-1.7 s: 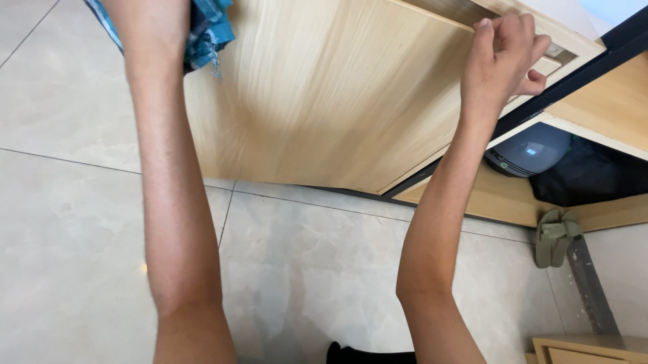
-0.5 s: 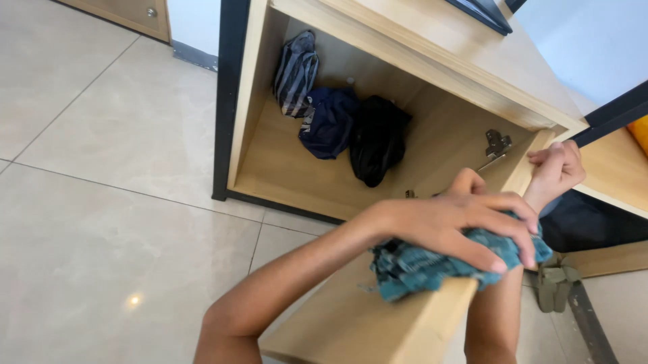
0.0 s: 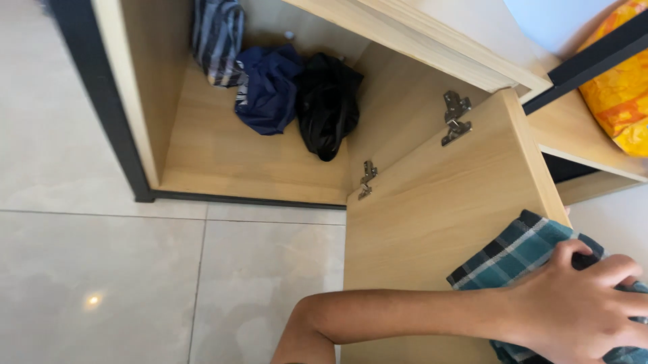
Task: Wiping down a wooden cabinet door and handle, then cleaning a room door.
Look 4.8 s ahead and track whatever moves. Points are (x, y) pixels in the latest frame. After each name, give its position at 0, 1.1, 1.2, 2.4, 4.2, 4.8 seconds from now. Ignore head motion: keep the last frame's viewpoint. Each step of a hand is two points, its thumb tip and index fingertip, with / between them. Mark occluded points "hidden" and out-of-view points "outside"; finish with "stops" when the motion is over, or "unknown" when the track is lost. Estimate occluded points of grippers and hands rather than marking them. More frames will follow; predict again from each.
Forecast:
blue plaid cloth: (526, 268) (586, 339) (570, 312) (617, 317) (449, 160) (634, 343)
light wooden cabinet door: (446, 233) (513, 339) (521, 343) (543, 258) (539, 276) (511, 254)
left hand: outside/(643, 342) outside outside outside (484, 130)/(480, 106) outside
right hand: (579, 212)/(569, 181) outside outside outside outside outside

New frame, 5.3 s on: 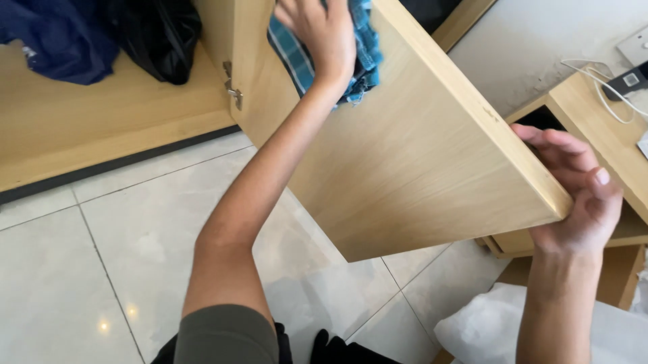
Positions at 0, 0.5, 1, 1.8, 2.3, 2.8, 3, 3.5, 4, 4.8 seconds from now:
blue plaid cloth: (461, 141) (448, 132) (388, 48) (433, 102) (378, 32) (304, 71) (436, 51) outside (380, 33) (301, 53)
light wooden cabinet door: (380, 126) (373, 116) (374, 115) (354, 115) (377, 103) (378, 92) (373, 91) (382, 97) (376, 91) (393, 91)
right hand: (602, 180)/(549, 146) (589, 154)/(554, 148) (584, 161)/(543, 129) (597, 133)/(572, 126) (569, 115)/(543, 103) (565, 110)/(538, 103) (561, 106)/(535, 101) (561, 105)/(536, 101) (559, 105)/(535, 100) (576, 124)/(538, 92)

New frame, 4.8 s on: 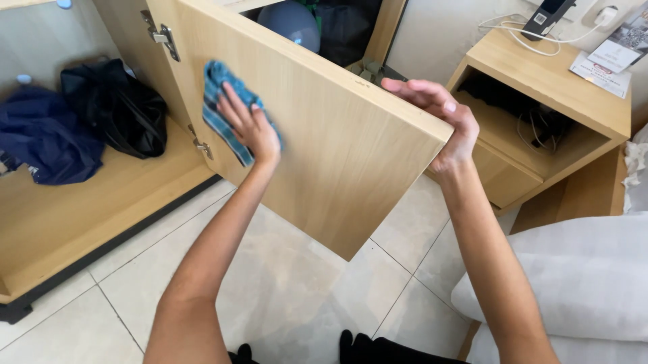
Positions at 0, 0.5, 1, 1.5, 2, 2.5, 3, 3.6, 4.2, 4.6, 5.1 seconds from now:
blue plaid cloth: (235, 111) (347, 99) (246, 104) (218, 56) (219, 125) (243, 89) (279, 193) (361, 164) (369, 174) (384, 225) (366, 235)
light wooden cabinet door: (299, 121) (294, 122) (312, 132) (307, 130) (305, 125) (311, 136) (304, 129) (306, 128) (305, 124) (303, 130) (307, 136)
left hand: (257, 107)/(229, 88) (385, 126)/(359, 85) (274, 100)/(235, 92) (213, 46)/(196, 27) (215, 99)/(200, 112) (271, 81)/(243, 69) (292, 172)/(268, 183) (393, 209)/(390, 177) (363, 202)/(386, 208) (360, 250)/(373, 244) (337, 237)/(356, 247)
right hand: (449, 100)/(412, 85) (446, 104)/(417, 89) (449, 105)/(416, 94) (443, 102)/(411, 94) (441, 99)/(409, 92) (444, 100)/(413, 93) (443, 99)/(413, 91) (451, 93)/(422, 85) (448, 88)/(415, 82) (437, 103)/(398, 88) (440, 104)/(402, 89)

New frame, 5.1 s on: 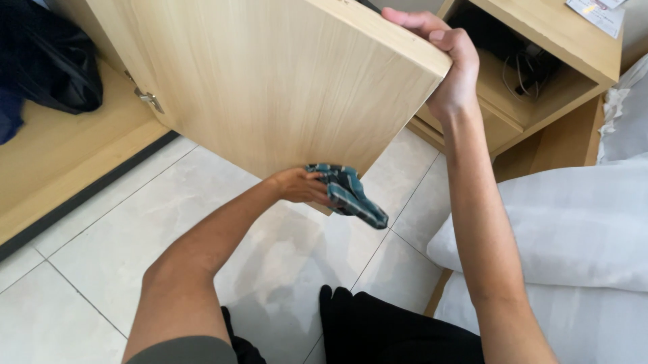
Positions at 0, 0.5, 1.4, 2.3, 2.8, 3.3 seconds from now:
blue plaid cloth: (346, 192) (267, 70) (198, 74) (148, 57) (384, 75) (266, 9)
left hand: (316, 195)/(337, 205) (308, 123)/(290, 94) (213, 106)/(211, 77) (197, 63)/(154, 52) (383, 111)/(375, 81) outside
right hand: (436, 35)/(389, 16) (450, 16)/(434, 21) (444, 22)/(393, 3) (453, 27)/(411, 20) (468, 28)/(430, 26) (441, 49)/(394, 14)

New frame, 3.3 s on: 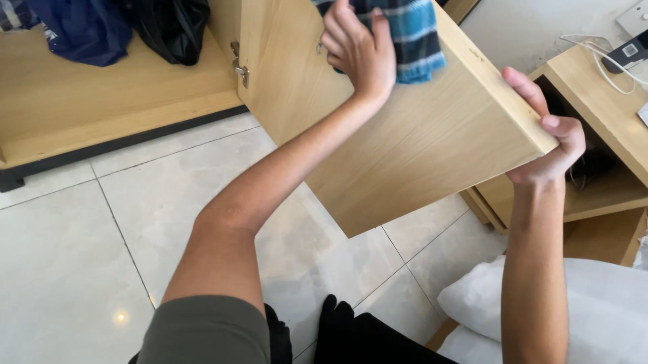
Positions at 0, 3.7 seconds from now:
blue plaid cloth: (397, 35) (317, 36)
light wooden cabinet door: (380, 106) (355, 114)
left hand: (383, 12)/outside (350, 80)/(334, 41)
right hand: (552, 121)/(515, 77) (418, 118)/(436, 83)

